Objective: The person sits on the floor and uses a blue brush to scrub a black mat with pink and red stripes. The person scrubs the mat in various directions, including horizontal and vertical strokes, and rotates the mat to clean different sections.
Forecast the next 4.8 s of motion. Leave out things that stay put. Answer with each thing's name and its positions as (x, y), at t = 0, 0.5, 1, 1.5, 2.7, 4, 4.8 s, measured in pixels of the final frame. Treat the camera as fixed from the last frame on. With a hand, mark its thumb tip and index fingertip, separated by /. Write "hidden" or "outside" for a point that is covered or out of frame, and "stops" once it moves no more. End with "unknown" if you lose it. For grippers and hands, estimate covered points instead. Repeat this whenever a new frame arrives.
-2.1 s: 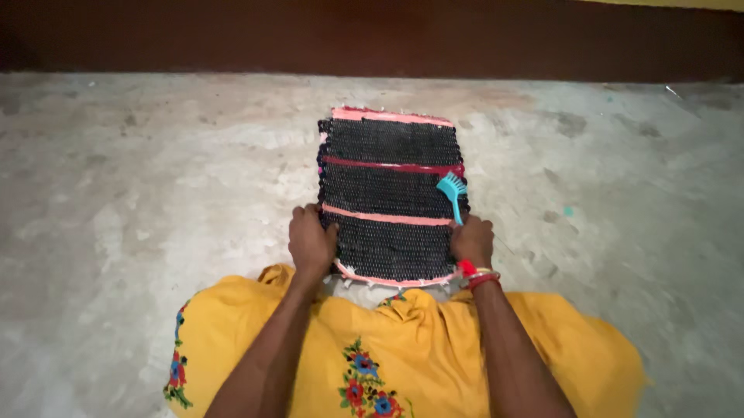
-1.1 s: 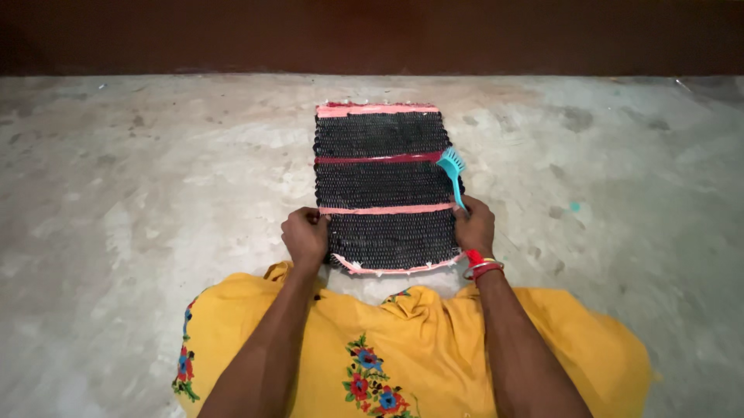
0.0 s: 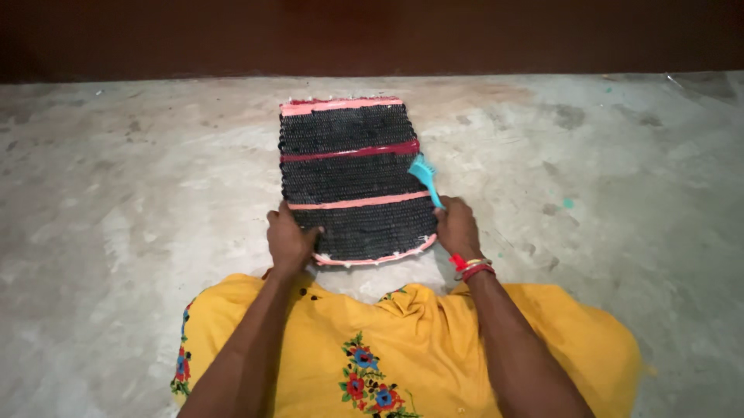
blue scrub brush: (428, 180) (393, 229) (397, 228) (438, 215) (443, 197) (442, 194) (387, 242)
left hand: (320, 230)/(289, 201) (326, 240)/(294, 205) (343, 238)/(315, 203) stops
right hand: (438, 210)/(439, 199) (411, 235)/(408, 226) (417, 232)/(417, 222) (450, 218)/(452, 213) (460, 210)/(458, 201) (458, 210)/(457, 198) (406, 238)/(406, 233)

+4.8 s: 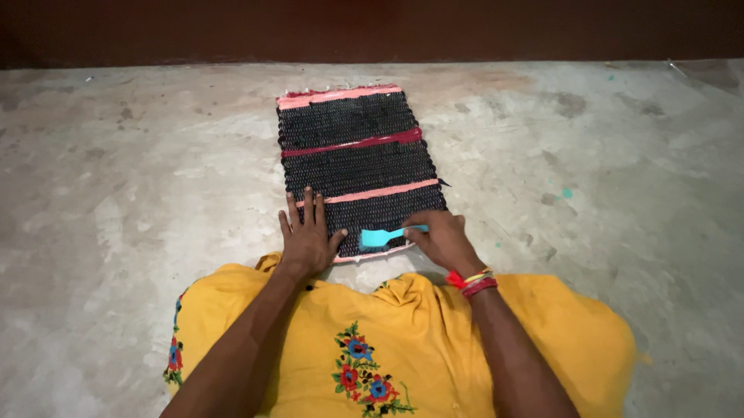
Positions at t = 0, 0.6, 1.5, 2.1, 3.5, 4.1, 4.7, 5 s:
blue scrub brush: (389, 236) (395, 228) (434, 221) (424, 213) (451, 195) (433, 196) (431, 217) (398, 230)
right hand: (409, 231)/(409, 226) (414, 229)/(415, 223) (452, 224)/(455, 217) (445, 214)/(445, 209) (480, 206)/(479, 197) (457, 208)/(453, 198) (447, 220)/(449, 214) (419, 228)/(420, 221)

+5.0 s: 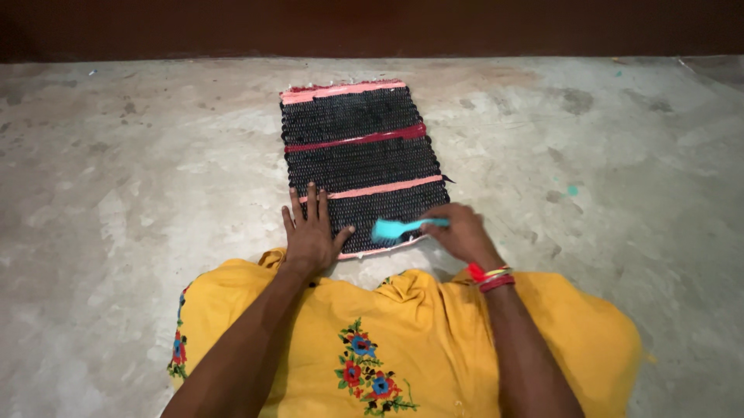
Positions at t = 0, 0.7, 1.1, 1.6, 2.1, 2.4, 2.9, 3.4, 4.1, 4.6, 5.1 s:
blue scrub brush: (405, 228) (398, 223) (439, 190) (450, 196) (408, 195) (442, 178) (459, 181) (430, 190) (443, 188) (392, 207) (426, 194)
right hand: (425, 226)/(426, 218) (422, 227)/(421, 218) (463, 201)/(461, 189) (477, 207)/(473, 197) (434, 206)/(429, 192) (464, 197)/(458, 180) (484, 201)/(473, 182) (462, 204)/(449, 189) (473, 203)/(459, 186) (431, 217)/(413, 202) (459, 201)/(447, 185)

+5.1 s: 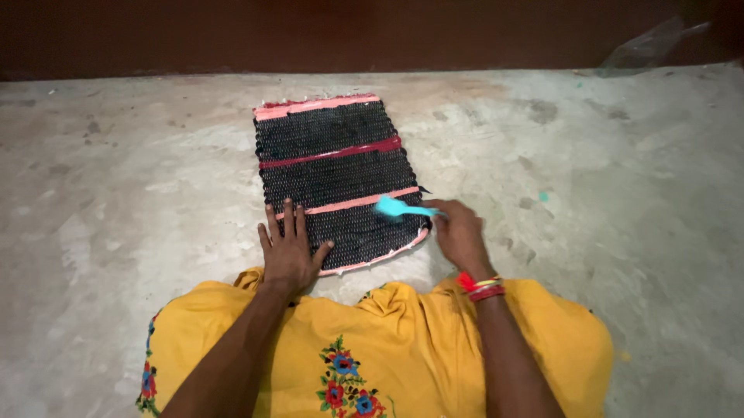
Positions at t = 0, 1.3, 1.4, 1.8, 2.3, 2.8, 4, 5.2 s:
blue scrub brush: (403, 209) (374, 246) (380, 249) (441, 207) (401, 200) (418, 192) (432, 195) (409, 217)
right hand: (436, 215)/(424, 200) (407, 236)/(400, 228) (408, 238)/(401, 233) (466, 208)/(463, 202) (435, 212)/(425, 197) (449, 209)/(439, 192) (457, 214)/(447, 197) (432, 221)/(428, 212)

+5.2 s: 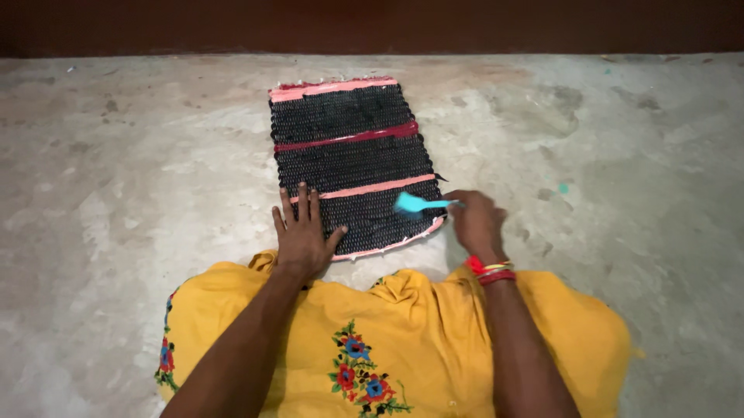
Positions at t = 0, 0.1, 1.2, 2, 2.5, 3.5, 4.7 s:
blue scrub brush: (423, 204) (436, 194) (420, 180) (425, 172) (437, 174) (392, 190) (427, 161)
right hand: (446, 210)/(443, 200) (457, 202)/(455, 192) (443, 199)/(434, 182) (448, 197)/(438, 178) (459, 200)/(449, 179) (432, 214)/(411, 195) (456, 200)/(439, 171)

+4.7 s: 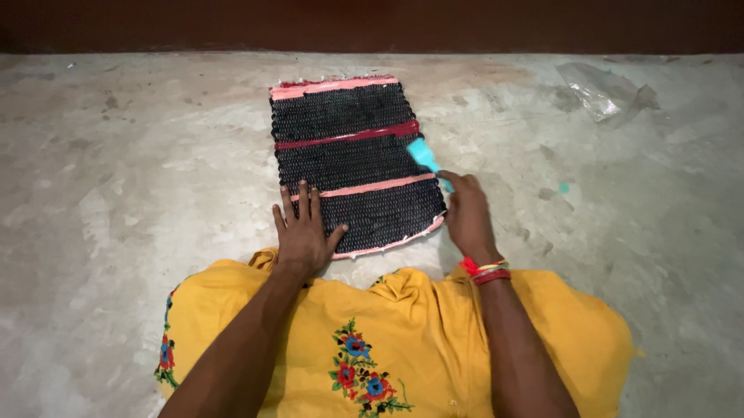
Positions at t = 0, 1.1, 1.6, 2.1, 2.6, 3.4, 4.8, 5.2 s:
blue scrub brush: (429, 161) (397, 176) (452, 159) (432, 168) (416, 165) (447, 154) (389, 175) (450, 177)
right hand: (458, 201)/(441, 172) (429, 210)/(408, 182) (468, 196)/(456, 171) (456, 206)/(444, 175) (442, 204)/(428, 172) (455, 199)/(445, 170) (419, 209)/(404, 192) (478, 202)/(463, 187)

